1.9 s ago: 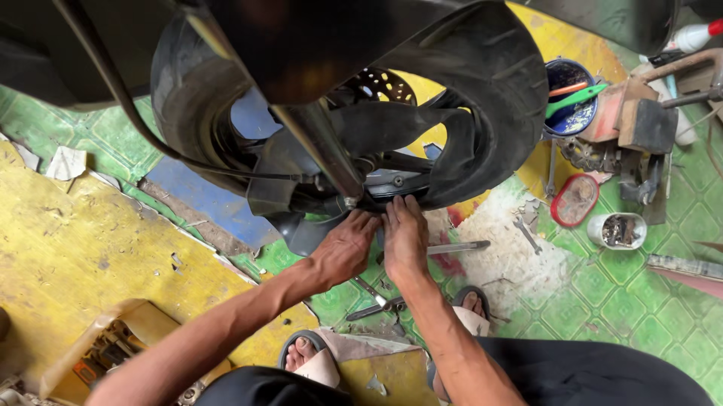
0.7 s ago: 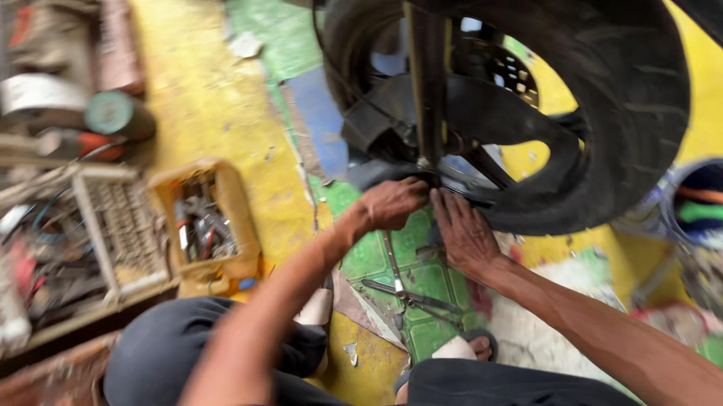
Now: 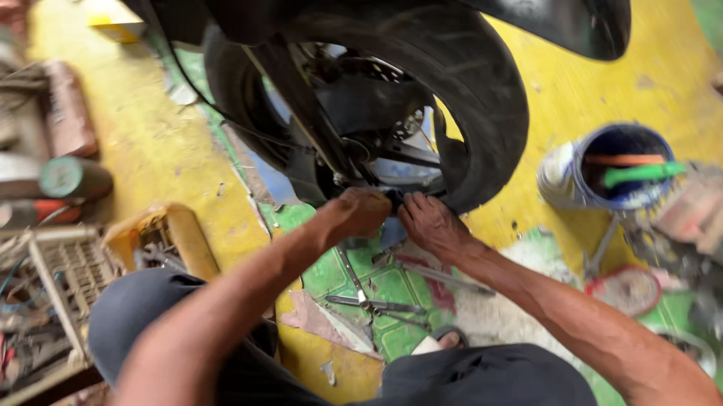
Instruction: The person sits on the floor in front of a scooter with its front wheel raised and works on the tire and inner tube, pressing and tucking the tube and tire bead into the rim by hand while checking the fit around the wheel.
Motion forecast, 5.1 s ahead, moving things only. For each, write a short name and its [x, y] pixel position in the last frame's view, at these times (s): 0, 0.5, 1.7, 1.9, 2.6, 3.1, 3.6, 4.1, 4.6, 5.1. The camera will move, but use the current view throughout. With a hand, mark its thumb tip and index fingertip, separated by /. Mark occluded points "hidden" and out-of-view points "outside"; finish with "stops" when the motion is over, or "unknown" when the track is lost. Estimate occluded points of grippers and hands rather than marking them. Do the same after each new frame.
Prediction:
black rubber inner tube: [367, 107] [400, 112] [399, 126] [408, 127] [409, 133] [407, 131] [395, 124] [388, 125] [380, 131] [380, 129]
flat steel tire lever: [446, 277] [446, 277] [446, 277] [446, 277] [446, 277] [446, 277] [436, 276] [439, 280] [418, 267] [399, 211]
scooter front wheel with black tire: [373, 101] [396, 96] [428, 98] [439, 98] [436, 99] [434, 104] [424, 101] stops
left hand: [378, 217]/[381, 212] [417, 236]/[415, 225] [418, 234]/[421, 222] [418, 236]/[419, 222] [417, 241]/[418, 220] [413, 236]/[414, 218] [408, 228]/[409, 217] [395, 221]/[397, 216] [374, 219]/[378, 210] [374, 220]/[378, 212]
right hand: [412, 221]/[408, 210] [446, 236]/[435, 200] [460, 198]/[452, 200] [463, 187]/[464, 206] [471, 153]/[464, 160] [461, 162]/[450, 174] [439, 291]/[445, 264] [434, 296]/[437, 293] [434, 289]/[432, 266] [415, 224]/[424, 224]

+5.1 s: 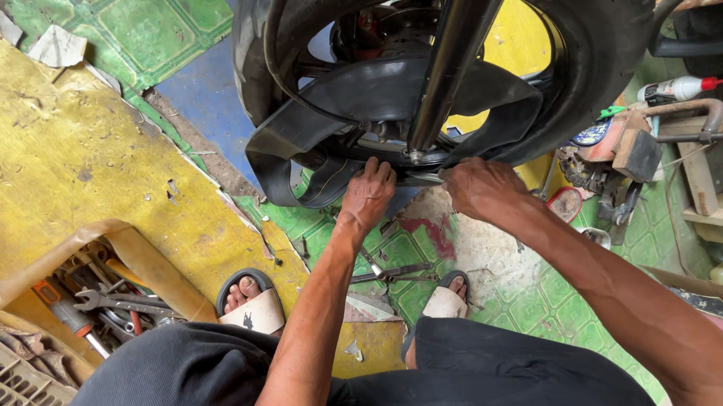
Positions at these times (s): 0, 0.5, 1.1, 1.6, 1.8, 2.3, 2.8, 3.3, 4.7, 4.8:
black rubber inner tube: [378, 88] [383, 91] [385, 92] [383, 93] [384, 95] [383, 96] [366, 97] [363, 98] [386, 78] [377, 74]
flat steel tire lever: [427, 176] [420, 177] [413, 186] [416, 185] [418, 185] [421, 184] [425, 234] stops
scooter front wheel with black tire: [429, 56] [433, 59] [435, 60] [430, 61] [432, 61] [430, 61] [406, 58] [404, 72] [414, 74] [413, 87]
left hand: [383, 189]/[387, 179] [387, 190]/[392, 180] [382, 191]/[383, 186] [385, 192]/[387, 185] [384, 195]/[387, 185] [385, 193]/[387, 183] [408, 190]/[406, 182] [424, 191]/[416, 167] [377, 167]/[375, 159] [375, 174]/[376, 152]
right hand: [452, 186]/[451, 184] [440, 185]/[439, 185] [416, 198]/[419, 183] [426, 178]/[426, 169] [422, 185]/[421, 180] [456, 202]/[444, 192] [436, 178]/[426, 180] [440, 144]/[433, 146] [518, 164]/[502, 145] [492, 184]/[483, 162]

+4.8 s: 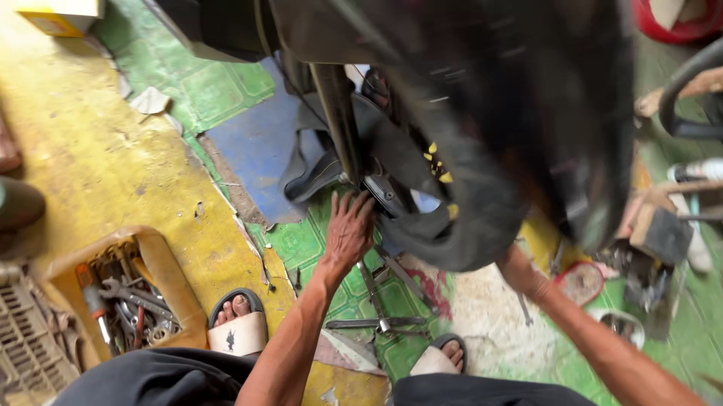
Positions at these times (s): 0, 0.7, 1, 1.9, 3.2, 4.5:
black rubber inner tube: [378, 133] hidden hidden hidden [406, 134] [383, 138]
scooter front wheel with black tire: [412, 147] [363, 159] [347, 158] [344, 159] [405, 116] [424, 116]
left hand: [371, 219]/[372, 199] [397, 269]/[374, 251] [396, 267]/[384, 265] [325, 246]/[323, 235] [372, 226]/[378, 205] [385, 235]/[388, 226]
right hand: [490, 244]/[483, 222] [393, 271]/[377, 238] [405, 200]/[393, 189] [416, 268]/[394, 236] [448, 251]/[446, 227] [420, 239]/[418, 221]

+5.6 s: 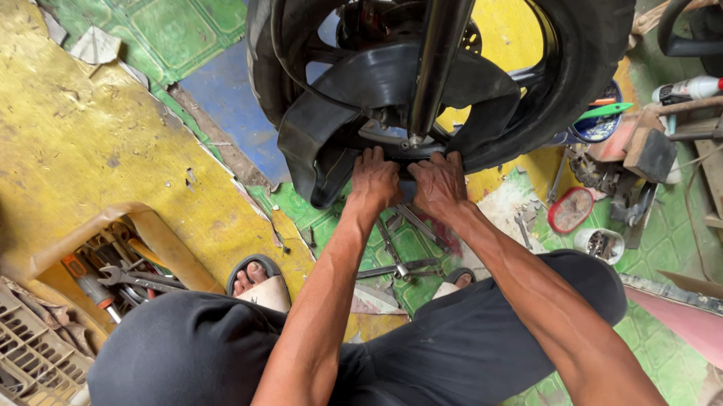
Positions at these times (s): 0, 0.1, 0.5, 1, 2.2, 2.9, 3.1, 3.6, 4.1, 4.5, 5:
black rubber inner tube: [378, 77] [378, 75] [375, 73] [391, 92] [374, 114] [379, 109] [380, 113] [377, 114] [369, 119] stops
scooter front wheel with black tire: [432, 54] [435, 50] [426, 51] [385, 69] [385, 103] [389, 102] [388, 103] [386, 104] [377, 109] stops
left hand: [397, 177]/[395, 174] [394, 182]/[391, 178] [386, 179]/[384, 172] [382, 182]/[384, 177] [377, 176]/[379, 176] [381, 175]/[385, 178] [382, 174]/[387, 176] [376, 174]/[382, 179] [375, 171]/[382, 177] [372, 174]/[378, 177] [369, 172]/[376, 178]
right hand: [421, 184]/[410, 169] [417, 184]/[410, 173] [401, 175]/[396, 162] [401, 181]/[393, 163] [408, 167]/[399, 165] [473, 146]/[429, 125] [456, 150]/[407, 142] [457, 159]/[416, 163] [403, 185]/[413, 163] [398, 202]/[406, 190] [398, 203]/[404, 190]

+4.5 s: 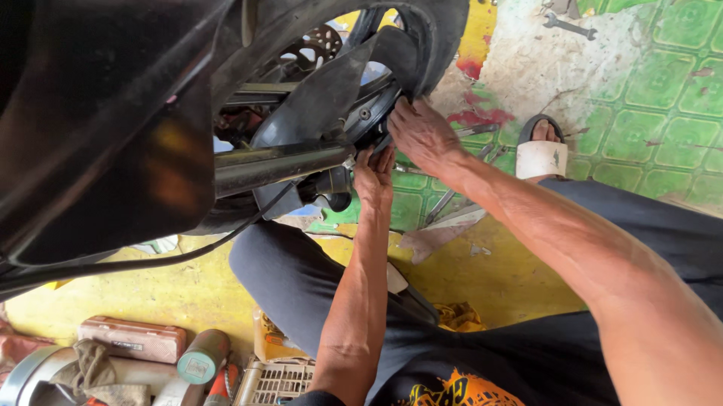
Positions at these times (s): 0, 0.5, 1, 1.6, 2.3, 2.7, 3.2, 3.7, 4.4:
black rubber inner tube: [316, 101] [314, 104] [311, 103] [301, 93] [297, 85] [300, 82] [302, 79] [306, 84] [302, 86]
scooter front wheel with black tire: [316, 85] [314, 86] [314, 84] [296, 82] [283, 95] [286, 91] [285, 90] [288, 96] [284, 98]
left hand: [365, 138]/[373, 131] [361, 141]/[372, 135] [353, 143]/[368, 138] [364, 170]/[353, 152] [355, 172]/[351, 154] [355, 170]/[354, 154] [365, 142]/[356, 146] [362, 153]/[361, 136] [367, 163]/[362, 148]
right hand: [406, 138]/[404, 119] [406, 137]/[403, 120] [395, 145]/[393, 133] [385, 139]/[378, 135] [399, 130]/[387, 118] [396, 137]/[389, 125] [376, 154]/[370, 139] [386, 150]/[370, 124] [387, 144]/[376, 130]

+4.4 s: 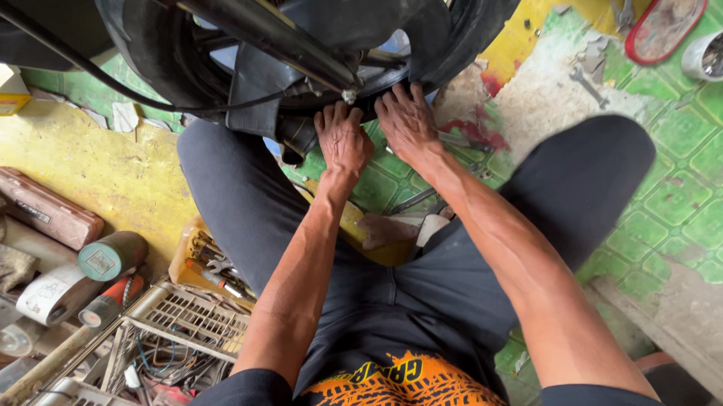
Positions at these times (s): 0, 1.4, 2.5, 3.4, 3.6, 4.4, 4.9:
black rubber inner tube: [330, 23] [333, 21] [332, 24] [339, 22] [336, 24] [282, 57] [280, 58]
scooter front wheel with black tire: [307, 25] [307, 23] [315, 27] [316, 22] [316, 25] [319, 35] [319, 38]
left hand: [359, 127]/[361, 111] [371, 93]/[361, 115] [357, 121]/[358, 114] [357, 126]/[358, 119] [353, 131]/[355, 118] [351, 143]/[354, 120] [347, 138]/[346, 100]
right hand: [385, 119]/[382, 101] [391, 130]/[378, 100] [380, 120]/[379, 112] [373, 113]/[375, 114] [377, 117]/[374, 113] stops

